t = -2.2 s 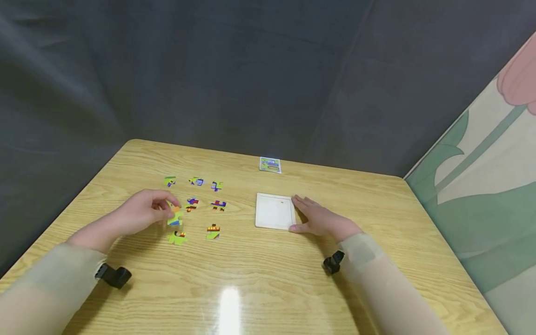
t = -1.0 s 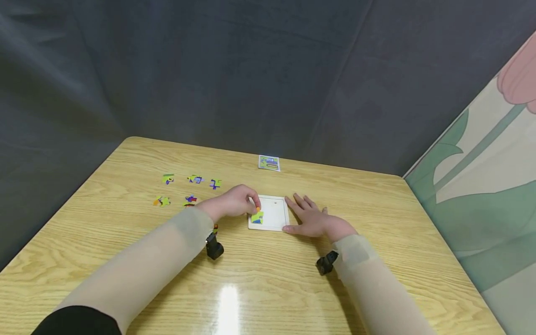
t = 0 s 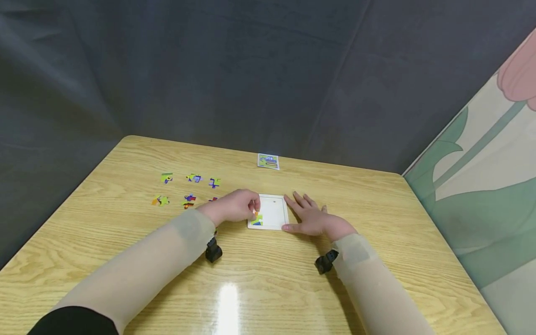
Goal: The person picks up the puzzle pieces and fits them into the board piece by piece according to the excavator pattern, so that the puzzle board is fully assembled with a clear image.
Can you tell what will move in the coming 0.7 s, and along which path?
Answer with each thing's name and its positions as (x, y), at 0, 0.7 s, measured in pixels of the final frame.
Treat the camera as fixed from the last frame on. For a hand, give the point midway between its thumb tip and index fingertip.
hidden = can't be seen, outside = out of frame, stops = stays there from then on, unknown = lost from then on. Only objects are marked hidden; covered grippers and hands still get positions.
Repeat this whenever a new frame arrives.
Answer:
left hand: (262, 215) (250, 196)

